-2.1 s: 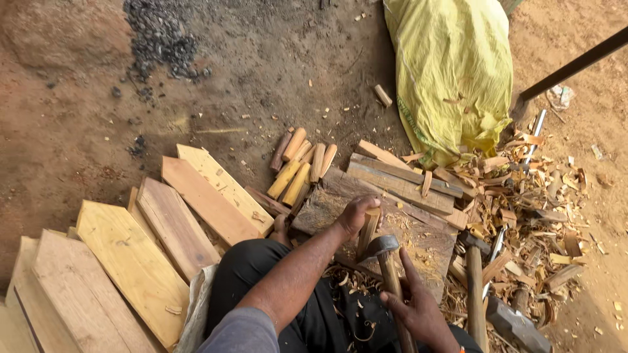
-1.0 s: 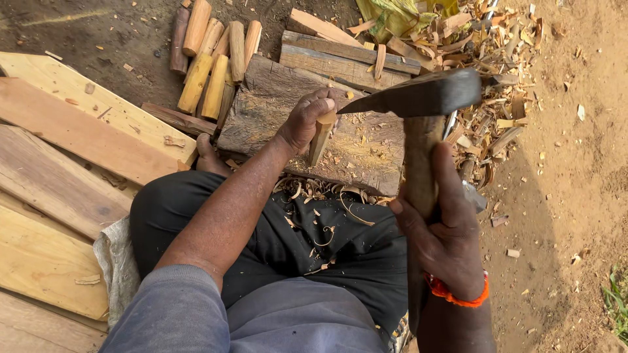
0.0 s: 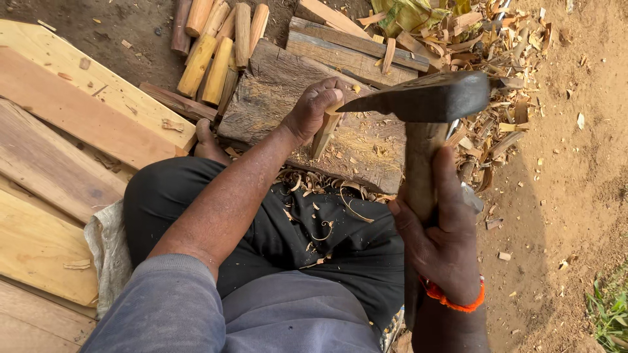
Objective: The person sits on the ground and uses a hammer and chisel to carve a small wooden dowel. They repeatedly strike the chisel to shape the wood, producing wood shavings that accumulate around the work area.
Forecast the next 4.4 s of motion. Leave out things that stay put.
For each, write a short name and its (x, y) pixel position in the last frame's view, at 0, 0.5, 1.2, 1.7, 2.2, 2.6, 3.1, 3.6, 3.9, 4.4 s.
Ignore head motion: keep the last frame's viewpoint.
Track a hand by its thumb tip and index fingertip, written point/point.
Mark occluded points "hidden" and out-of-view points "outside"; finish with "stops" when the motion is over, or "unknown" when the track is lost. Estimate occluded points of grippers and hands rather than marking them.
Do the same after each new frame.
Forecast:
adze with steel head and wooden handle: (422, 165) (395, 165) (356, 159) (352, 168) (359, 167) (353, 179) (424, 160) (439, 157) (385, 151) (363, 163)
short roughly carved wooden dowel: (325, 132) (321, 131) (320, 123) (321, 122) (321, 113) (319, 127) (321, 130) (321, 129) (318, 127) (319, 123)
left hand: (336, 93)/(341, 98) (332, 89)/(335, 95) (323, 87)/(329, 94) (322, 83)/(326, 91) (323, 78)/(327, 85) (332, 86)/(332, 91) (333, 92)/(337, 102) (332, 92)/(335, 101) (330, 90)/(333, 99) (328, 86)/(330, 97)
right hand: (389, 205)/(425, 153) (380, 209)/(408, 158) (350, 200)/(365, 147) (347, 206)/(361, 155) (352, 209)/(367, 160) (345, 216)/(360, 168) (395, 207)/(436, 153) (399, 207)/(451, 148) (369, 199)/(400, 139) (357, 208)/(378, 156)

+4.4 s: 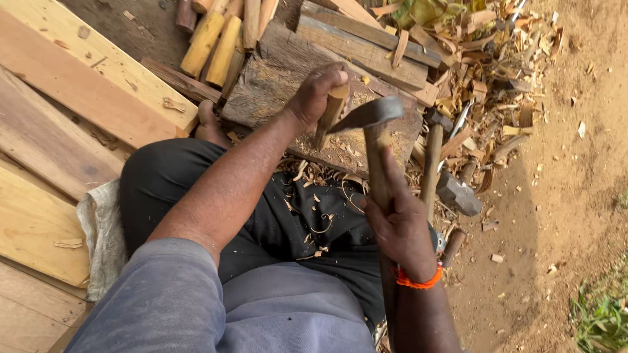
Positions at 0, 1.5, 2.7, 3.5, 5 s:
adze with steel head and wooden handle: (376, 159) (401, 164) (348, 171) (370, 168) (356, 173)
left hand: (343, 78)/(344, 89) (348, 79)/(347, 86) (342, 82)/(339, 88) (355, 91)/(352, 94) (355, 89)/(347, 91)
right hand: (366, 204)/(392, 153) (377, 209)/(411, 160) (346, 204)/(363, 155) (361, 205)/(382, 156) (352, 207)/(367, 157)

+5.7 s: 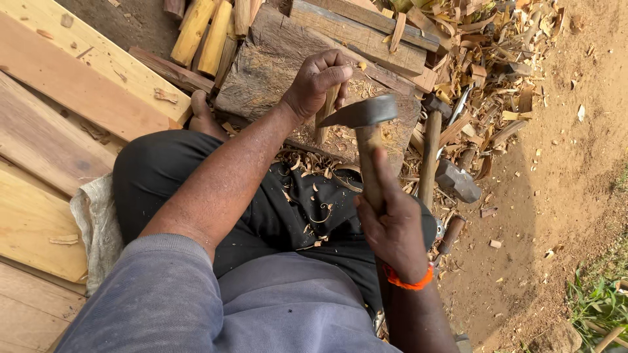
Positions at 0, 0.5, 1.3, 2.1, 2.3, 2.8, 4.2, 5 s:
adze with steel head and wooden handle: (369, 157) (370, 154) (384, 154) (374, 160) (372, 161) (358, 157) (352, 159) (373, 151)
short roughly carved wooden dowel: (326, 109) (325, 111) (330, 111) (339, 107) (334, 110) (331, 106) (329, 108) (331, 113)
left hand: (347, 70)/(340, 78) (350, 75)/(342, 82) (355, 78)/(351, 80) (367, 76)/(352, 77) (363, 71)/(350, 73) (352, 64)/(346, 73) (356, 67)/(349, 83) (357, 75)/(349, 80)
right hand: (355, 200)/(374, 149) (360, 197)/(381, 147) (370, 201)/(395, 151) (360, 201)/(384, 153) (363, 204)/(384, 156) (355, 199)/(372, 151) (350, 201)/(370, 148) (366, 199)/(384, 149)

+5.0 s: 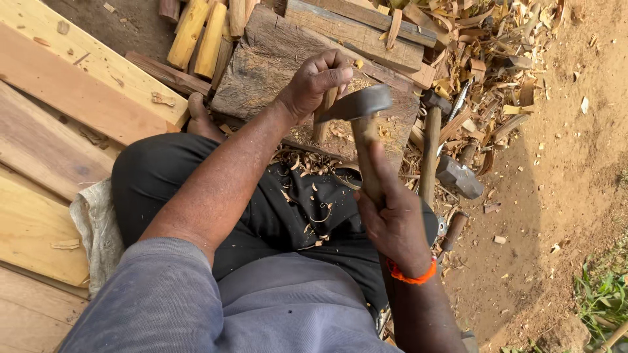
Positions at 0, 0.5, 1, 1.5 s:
adze with steel head and wooden handle: (366, 147) (358, 155) (367, 150) (357, 156)
left hand: (348, 70)/(341, 75) (329, 41)/(336, 77) (342, 52)/(342, 86) (346, 59)/(339, 90)

